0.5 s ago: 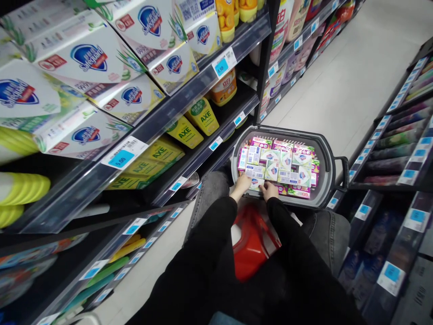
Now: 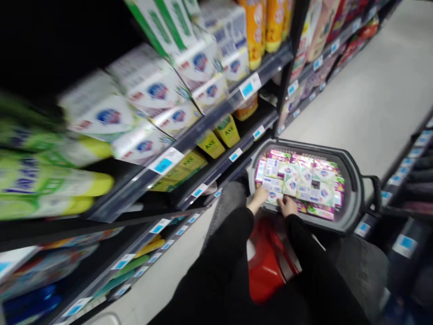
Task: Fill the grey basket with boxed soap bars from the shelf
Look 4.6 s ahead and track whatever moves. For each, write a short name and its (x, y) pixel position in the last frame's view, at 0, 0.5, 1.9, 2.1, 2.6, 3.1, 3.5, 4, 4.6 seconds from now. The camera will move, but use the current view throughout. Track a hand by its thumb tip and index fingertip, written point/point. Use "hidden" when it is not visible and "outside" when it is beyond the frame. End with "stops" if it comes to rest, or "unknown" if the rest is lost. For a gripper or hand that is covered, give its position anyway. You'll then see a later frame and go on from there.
white and green soap box: hidden hidden (281, 238) (290, 250) (297, 202) (290, 200) stops
white and green soap box: hidden hidden hidden (280, 279) (285, 259) (285, 257) stops
right hand: (279, 200)/(281, 201) (277, 199)/(276, 201) (302, 308)/(311, 226) (297, 280)/(302, 247) (305, 214)/(306, 198) (300, 210)/(299, 195) (301, 211)/(299, 197) (301, 211)/(300, 197) (301, 201)/(298, 198)

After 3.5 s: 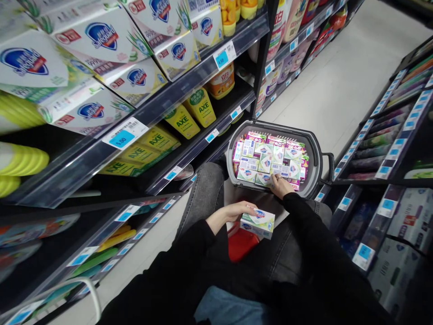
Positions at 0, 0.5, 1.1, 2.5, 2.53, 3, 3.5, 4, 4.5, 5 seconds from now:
white and green soap box: (258, 222) (258, 222) (258, 221) (260, 207) (260, 206) (272, 213) (279, 204) (286, 182) stops
left hand: (259, 218)/(260, 215) (259, 218)/(260, 215) (260, 219)/(259, 215) (259, 208)/(258, 199) (259, 207)/(258, 197) (268, 217)/(268, 204) (259, 205)/(262, 187) (245, 176)/(242, 170) (244, 178)/(243, 176) (243, 177)/(242, 176)
right hand: (272, 187)/(271, 175) (273, 187)/(272, 175) (273, 179)/(271, 176) (273, 187)/(271, 184) (273, 193)/(271, 187) (287, 221)/(290, 209) (296, 211)/(294, 198) (292, 183)/(293, 188) (290, 185)/(292, 186) (288, 185)/(292, 186)

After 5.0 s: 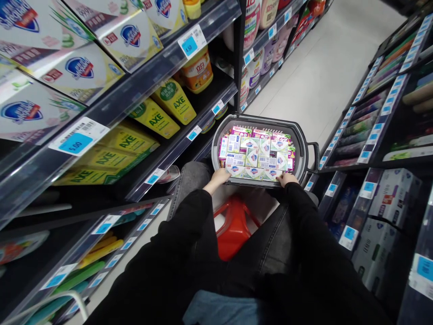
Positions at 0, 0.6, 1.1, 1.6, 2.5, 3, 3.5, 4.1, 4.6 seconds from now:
left hand: (230, 174)/(229, 174) (232, 177)/(230, 177) (231, 175)/(228, 175) (232, 174)/(230, 174) (232, 174)/(231, 173) (231, 171)/(231, 171) (230, 162)/(230, 159) stops
right hand: (276, 177)/(281, 179) (274, 179)/(282, 178) (279, 175)/(284, 176) (279, 176)/(281, 176) (278, 176)/(281, 176) (283, 173)/(284, 172) (288, 164)/(287, 162) (288, 166)/(285, 163) (282, 171)/(282, 163)

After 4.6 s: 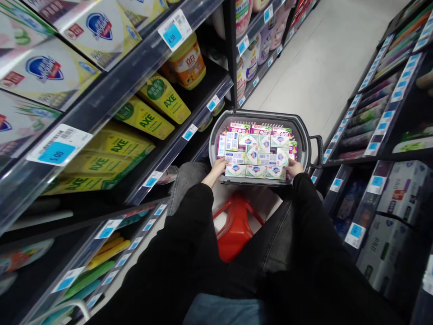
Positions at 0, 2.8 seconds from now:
left hand: (231, 161)/(232, 158) (227, 143)/(228, 134)
right hand: (284, 168)/(284, 159) (287, 151)/(287, 148)

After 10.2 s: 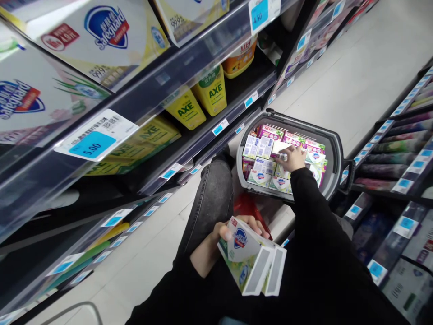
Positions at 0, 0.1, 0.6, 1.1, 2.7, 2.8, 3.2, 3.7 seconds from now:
pair of white and green soap boxes: hidden (251, 257) (255, 254) (254, 251) hidden (256, 240) (256, 242) (258, 245)
right hand: (276, 156)/(279, 152) (274, 167)/(278, 158) (266, 170)/(268, 160) (316, 173)/(317, 174) (317, 152)/(317, 148) (303, 146)/(301, 141) (290, 149)/(291, 146) (247, 159)/(253, 134)

